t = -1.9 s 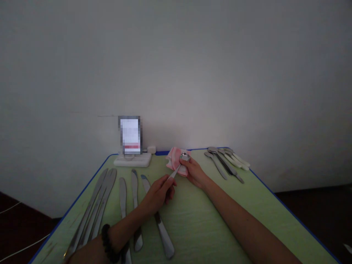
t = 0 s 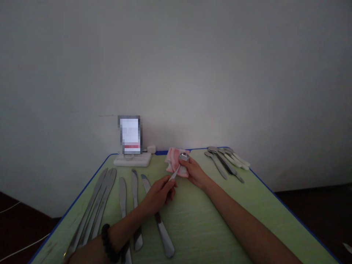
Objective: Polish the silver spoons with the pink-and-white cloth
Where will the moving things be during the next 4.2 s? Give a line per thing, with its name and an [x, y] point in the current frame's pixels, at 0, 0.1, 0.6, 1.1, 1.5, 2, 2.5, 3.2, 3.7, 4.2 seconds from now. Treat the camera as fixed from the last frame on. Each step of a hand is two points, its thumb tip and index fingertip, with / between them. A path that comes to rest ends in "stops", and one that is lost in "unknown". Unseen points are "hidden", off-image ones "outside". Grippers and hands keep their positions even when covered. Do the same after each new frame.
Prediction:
pink-and-white cloth: [177, 161] [177, 161] [175, 164] [177, 160] [178, 159] [175, 161] [175, 160] [174, 161] [175, 159] [179, 154]
silver table knife: [158, 218] [158, 218] [158, 218] [158, 218] [156, 222] [157, 221] [158, 220] [151, 216] stops
left hand: [175, 178]/[176, 186] [175, 178]/[175, 186] [175, 177]/[177, 184] [177, 184]/[179, 187] [181, 191]/[183, 193] [177, 179]/[177, 183] [179, 185]/[173, 195] [173, 189]/[171, 195] [172, 184]/[170, 191] [171, 176]/[172, 183]
right hand: [179, 160]/[179, 156] [179, 160]/[179, 156] [179, 158]/[178, 161] [179, 160]/[180, 156] [180, 159]/[181, 157] [182, 156]/[179, 157] [187, 153]/[182, 153] [185, 153]/[180, 155] [186, 151]/[181, 153] [192, 151]/[189, 152]

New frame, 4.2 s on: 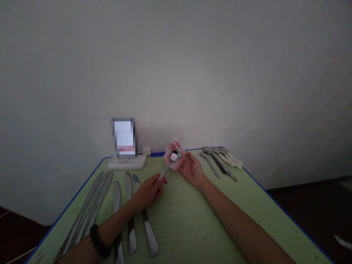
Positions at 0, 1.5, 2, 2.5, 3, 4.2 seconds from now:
pink-and-white cloth: [174, 155] [175, 159] [176, 156] [172, 154] [170, 156] [167, 159]
left hand: [165, 178]/[167, 184] [167, 179]/[162, 192] [165, 178]/[162, 192] [164, 176]/[162, 191] [165, 178]/[162, 194] [167, 178]/[164, 192]
right hand: [186, 152]/[184, 152] [183, 154]/[180, 153] [184, 154]/[180, 153] [183, 151]/[174, 152] [183, 151]/[173, 153] [176, 154]/[168, 156]

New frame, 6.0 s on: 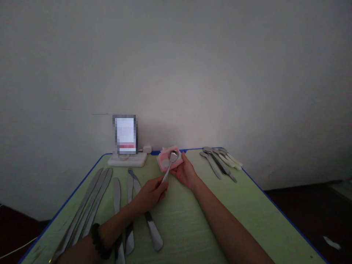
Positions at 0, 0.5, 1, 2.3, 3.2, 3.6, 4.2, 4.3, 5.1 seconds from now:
left hand: [169, 179]/[165, 190] [168, 177]/[163, 191] [168, 179]/[165, 193] [164, 179]/[162, 189] [165, 176]/[159, 192] [166, 179]/[161, 192] [163, 177]/[164, 171] [164, 178]/[165, 168] [163, 176]/[164, 167]
right hand: [181, 152]/[171, 153] [181, 152]/[173, 152] [183, 152]/[174, 152] [179, 152]/[173, 153] [180, 153]/[177, 150] [175, 155]/[173, 154] [178, 152]/[175, 154] [178, 153]/[175, 154] [183, 150]/[172, 151]

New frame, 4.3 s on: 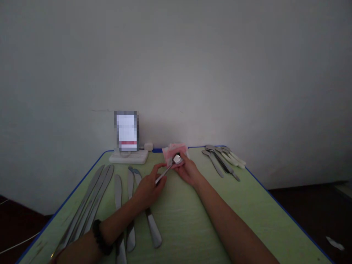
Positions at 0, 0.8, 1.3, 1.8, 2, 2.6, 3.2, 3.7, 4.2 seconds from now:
right hand: [179, 151]/[176, 153] [184, 148]/[173, 150] [180, 149]/[171, 152] [181, 149]/[171, 151] [179, 150]/[170, 151] [180, 149]/[171, 151] [173, 158]/[173, 156] [176, 152]/[173, 154] [176, 152]/[173, 155]

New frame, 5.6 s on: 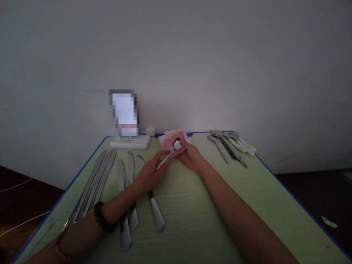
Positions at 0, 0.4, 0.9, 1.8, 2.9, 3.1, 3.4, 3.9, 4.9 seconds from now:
silver spoon: [171, 153] [173, 150] [172, 145] [174, 147] [173, 147] [173, 147] [171, 148] stops
pink-and-white cloth: [173, 142] [176, 141] [176, 141] [178, 143] [180, 140] [180, 140] [174, 143] stops
left hand: [168, 163]/[170, 153] [167, 160]/[169, 156] [165, 158]/[168, 157] [169, 161]/[173, 162] [170, 164]/[174, 162] [170, 165]/[174, 162] [169, 166]/[174, 167] [169, 168]/[175, 171] [169, 168]/[175, 172]
right hand: [179, 137]/[177, 138] [189, 131]/[178, 133] [185, 134]/[177, 134] [180, 138]/[179, 137] [195, 131]/[179, 130] [187, 135]/[180, 133] [181, 138]/[176, 136] [176, 143]/[175, 139] [179, 137]/[174, 136]

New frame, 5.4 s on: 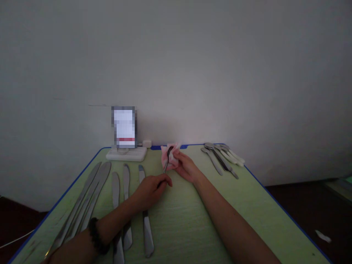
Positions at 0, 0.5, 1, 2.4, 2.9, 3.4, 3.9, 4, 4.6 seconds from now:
right hand: [173, 154]/[171, 150] [176, 154]/[175, 150] [174, 158]/[172, 151] [170, 158]/[170, 152] [172, 161]/[169, 152] [171, 160]/[170, 152] [172, 160]/[170, 153] stops

